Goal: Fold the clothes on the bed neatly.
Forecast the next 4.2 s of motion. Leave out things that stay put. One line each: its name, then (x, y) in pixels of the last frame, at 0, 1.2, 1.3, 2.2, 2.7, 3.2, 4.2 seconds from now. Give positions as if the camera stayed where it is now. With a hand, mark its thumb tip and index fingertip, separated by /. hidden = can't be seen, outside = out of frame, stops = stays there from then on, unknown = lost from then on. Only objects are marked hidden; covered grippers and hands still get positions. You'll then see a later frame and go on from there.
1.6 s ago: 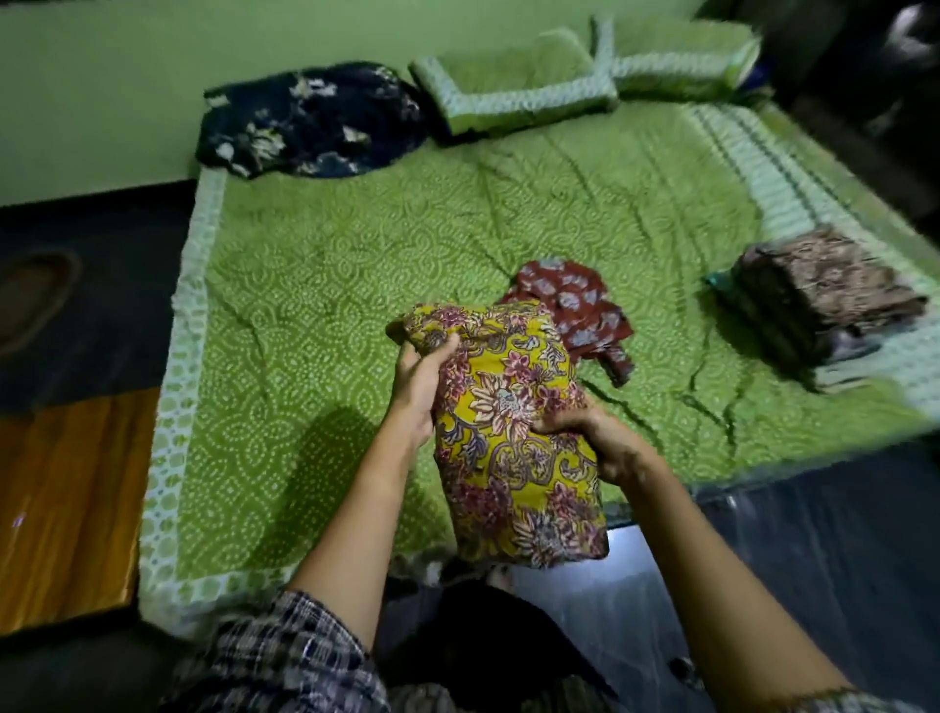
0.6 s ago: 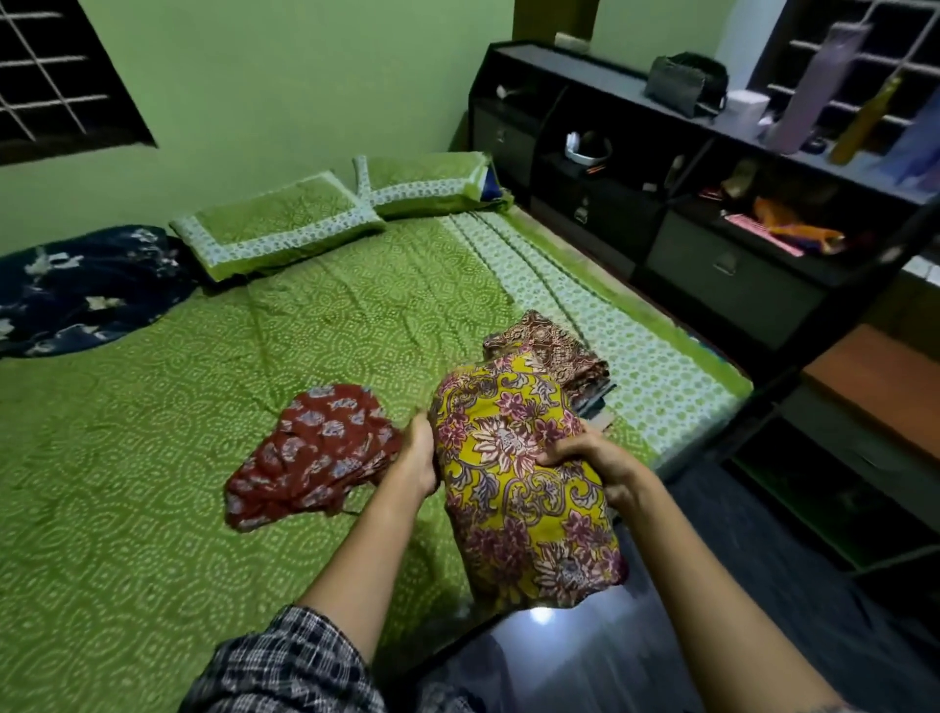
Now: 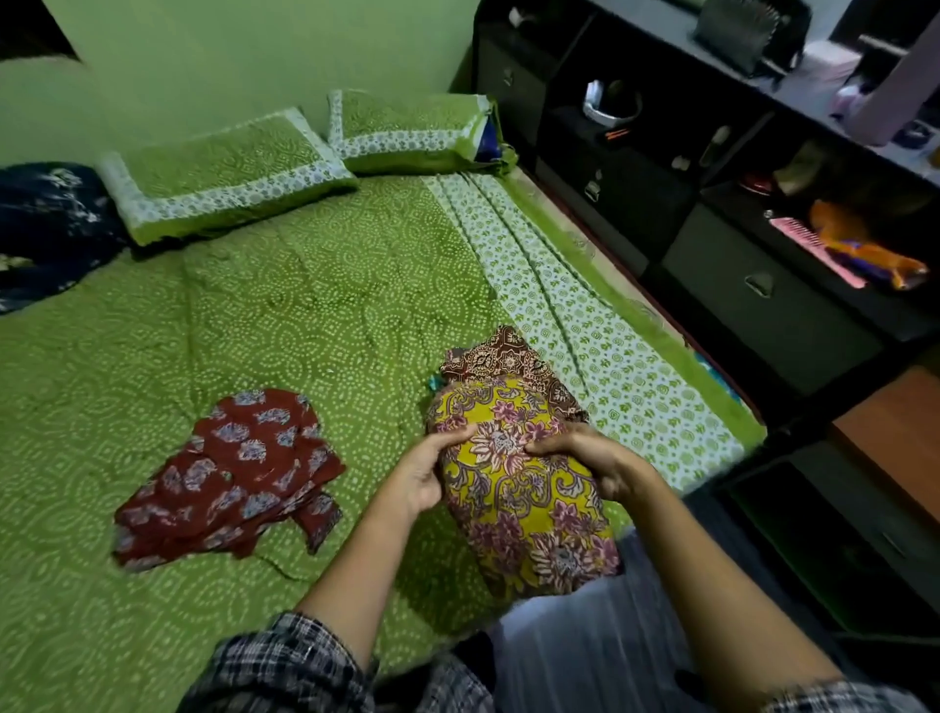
yellow floral folded garment: (519, 482) (543, 245) (540, 247) (279, 359) stops
red garment with blue motifs: (235, 478) (235, 478) (235, 478) (235, 478) (240, 468) (229, 465) (66, 357)
left hand: (488, 433)/(485, 434) (480, 392)/(476, 398) (478, 393)/(476, 396) (229, 477)/(245, 482) (213, 507)/(217, 504) (234, 505)/(237, 500) outside
right hand: (511, 446)/(540, 429) (531, 369)/(533, 354) (507, 369)/(504, 359) (310, 445)/(296, 453) (297, 468)/(332, 455) (296, 456)/(290, 456) outside

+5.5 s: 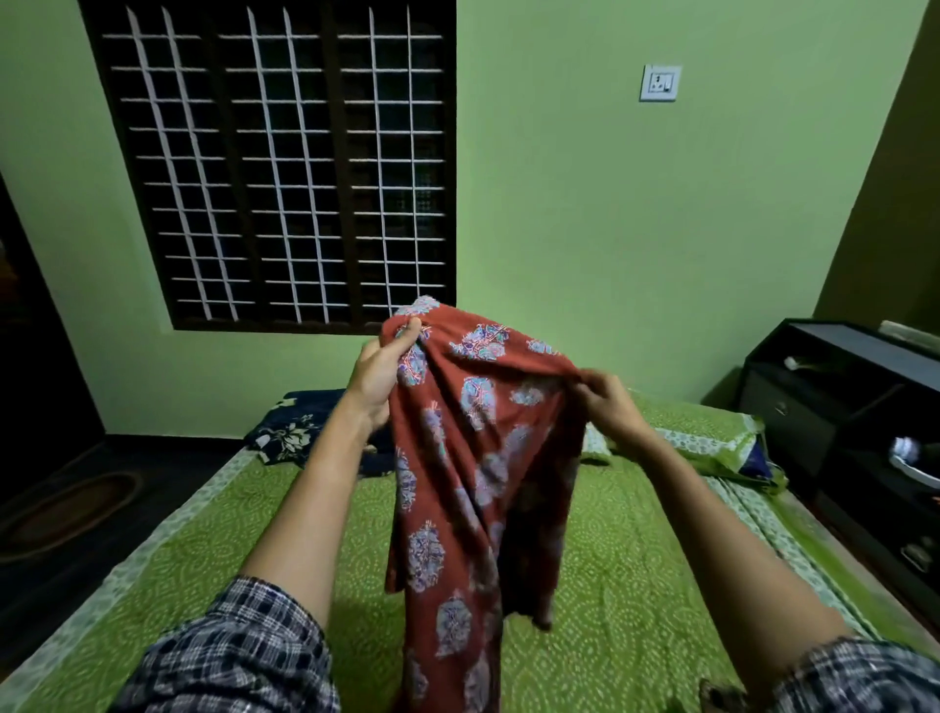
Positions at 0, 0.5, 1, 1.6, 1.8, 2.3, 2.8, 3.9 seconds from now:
red garment with blue motifs: (473, 478) (529, 504) (569, 518) (549, 513) (531, 518) (485, 553) (455, 510) (500, 527)
left hand: (423, 325)/(435, 336) (430, 447)/(419, 447) (510, 516)/(515, 510) (476, 459)/(487, 470) (487, 471)/(490, 482) (470, 372)/(508, 401) (454, 335)/(473, 361) (484, 385)/(491, 372)
right hand: (571, 387)/(558, 390) (582, 326)/(568, 327) (578, 305)/(564, 308) (641, 312)/(631, 320) (627, 324)/(616, 328) (512, 407)/(511, 402) (502, 470)/(501, 427) (537, 390)/(537, 456)

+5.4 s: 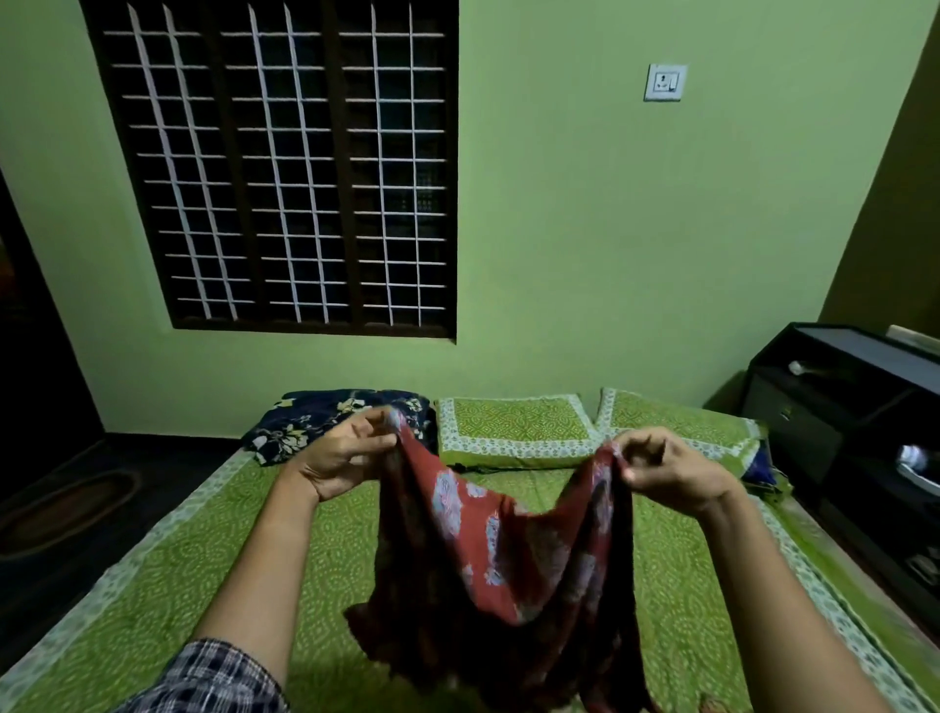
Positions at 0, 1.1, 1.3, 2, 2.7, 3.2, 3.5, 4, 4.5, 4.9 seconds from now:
red garment with blue motifs: (507, 588) (471, 565) (473, 566) (444, 537) (442, 532) (460, 538) (463, 528) (464, 520) (552, 536) (572, 526)
left hand: (416, 441)/(413, 429) (485, 392)/(498, 381) (482, 392)/(494, 378) (391, 376)/(405, 383) (425, 381)/(443, 384) (465, 394)/(474, 389) (443, 383)/(456, 392) (414, 366)/(418, 375) (539, 403)/(520, 356) (521, 456)/(524, 440)
right hand: (598, 476)/(598, 467) (495, 449)/(512, 433) (493, 452)/(491, 438) (580, 428)/(604, 434) (463, 433)/(464, 424) (471, 435)/(480, 434) (483, 497)/(493, 484) (550, 429)/(578, 423) (532, 402)/(525, 388) (599, 395)/(610, 348)

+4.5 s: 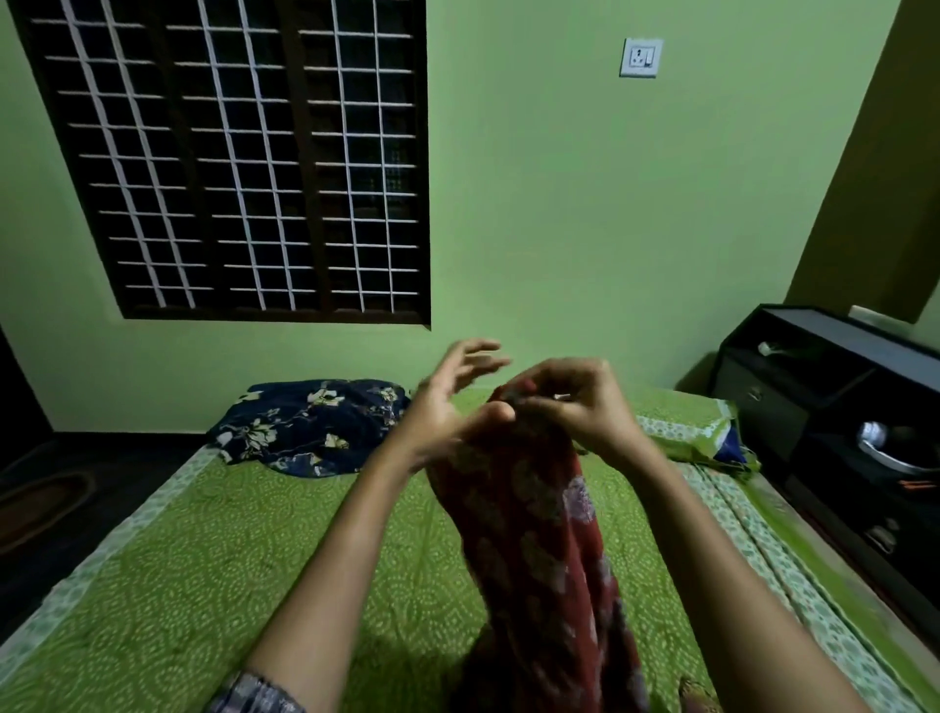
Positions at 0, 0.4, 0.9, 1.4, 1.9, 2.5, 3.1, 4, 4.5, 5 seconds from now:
red garment with blue motifs: (540, 551) (560, 535) (502, 559) (508, 493) (510, 511) (527, 411) (512, 618) outside outside outside
left hand: (525, 410)/(502, 354) (504, 460)/(506, 441) (436, 401)/(444, 394) (413, 369)/(427, 353) (459, 374)/(465, 375) (472, 373)/(475, 375) outside outside outside (440, 655)/(426, 654)
right hand: (516, 404)/(508, 389) (588, 394)/(599, 343) (602, 440)/(604, 422) (602, 394)/(604, 394) (577, 394)/(576, 387) (586, 394)/(589, 381) outside outside outside (482, 633)/(475, 642)

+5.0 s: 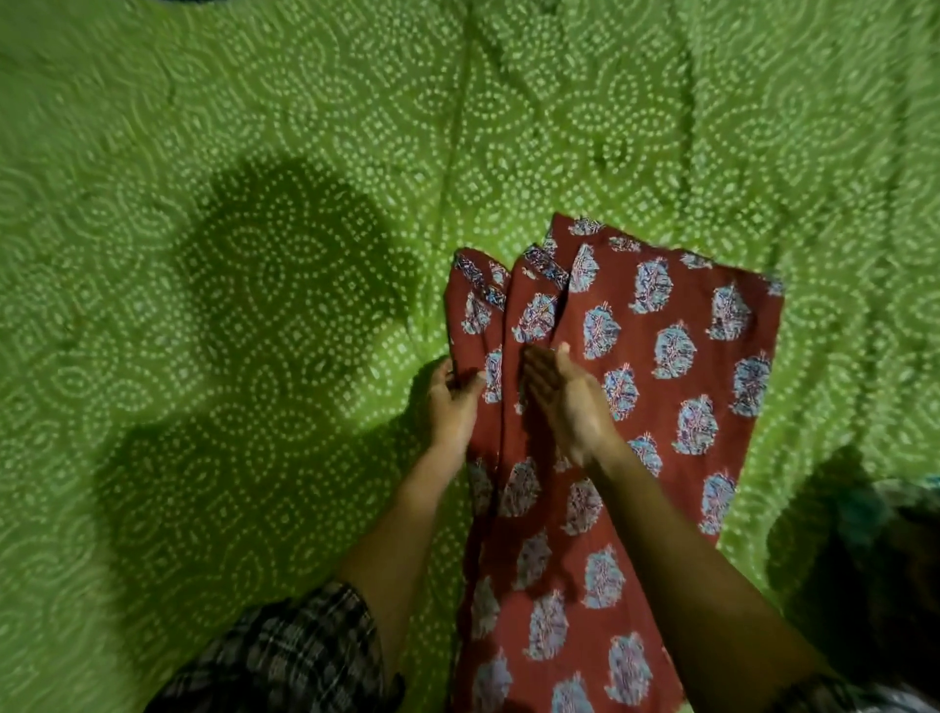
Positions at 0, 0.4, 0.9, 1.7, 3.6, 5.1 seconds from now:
red garment with blue motifs: (602, 470) (607, 451) (625, 458) (614, 458) (603, 517) (614, 474)
left hand: (484, 377)/(461, 362) (528, 328)/(465, 311) (607, 336)/(581, 311) (519, 352)/(482, 339) (515, 612)/(521, 560) (503, 542)/(533, 564)
right hand: (563, 363)/(547, 363) (573, 336)/(547, 336) (660, 354)/(638, 350) (627, 378)/(620, 363) (616, 645)/(635, 597) (729, 616)/(712, 610)

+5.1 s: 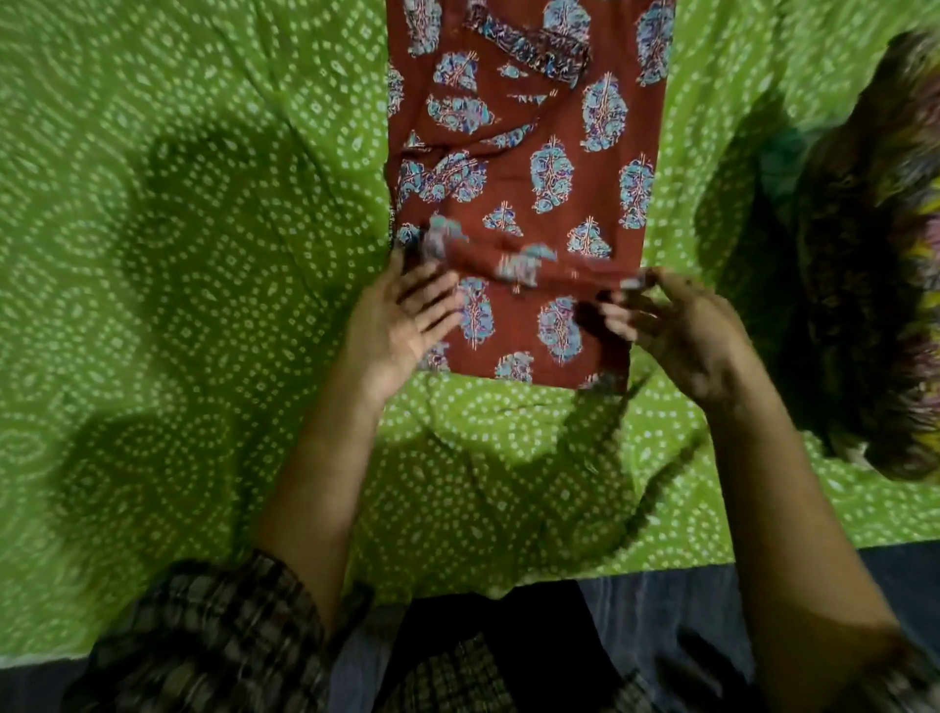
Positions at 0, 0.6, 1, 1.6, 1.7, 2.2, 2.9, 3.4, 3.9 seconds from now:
red garment with blue motifs: (521, 184) (525, 189) (523, 214) (526, 291) (524, 262) (523, 243) (522, 248) (520, 250) (523, 349)
left hand: (401, 259)/(438, 271) (451, 308)/(431, 307) (445, 352)/(425, 343) (417, 420)/(431, 445) (391, 350)/(411, 360) (431, 339)/(405, 337) (446, 274)/(434, 272) (438, 314)/(402, 318) (449, 437)/(436, 425)
right hand: (652, 276)/(636, 279) (575, 326)/(586, 326) (592, 367)/(587, 356) (641, 418)/(673, 372) (647, 343)/(676, 313) (590, 333)/(633, 338) (638, 295)/(642, 273) (616, 317)/(637, 327) (613, 435)/(667, 407)

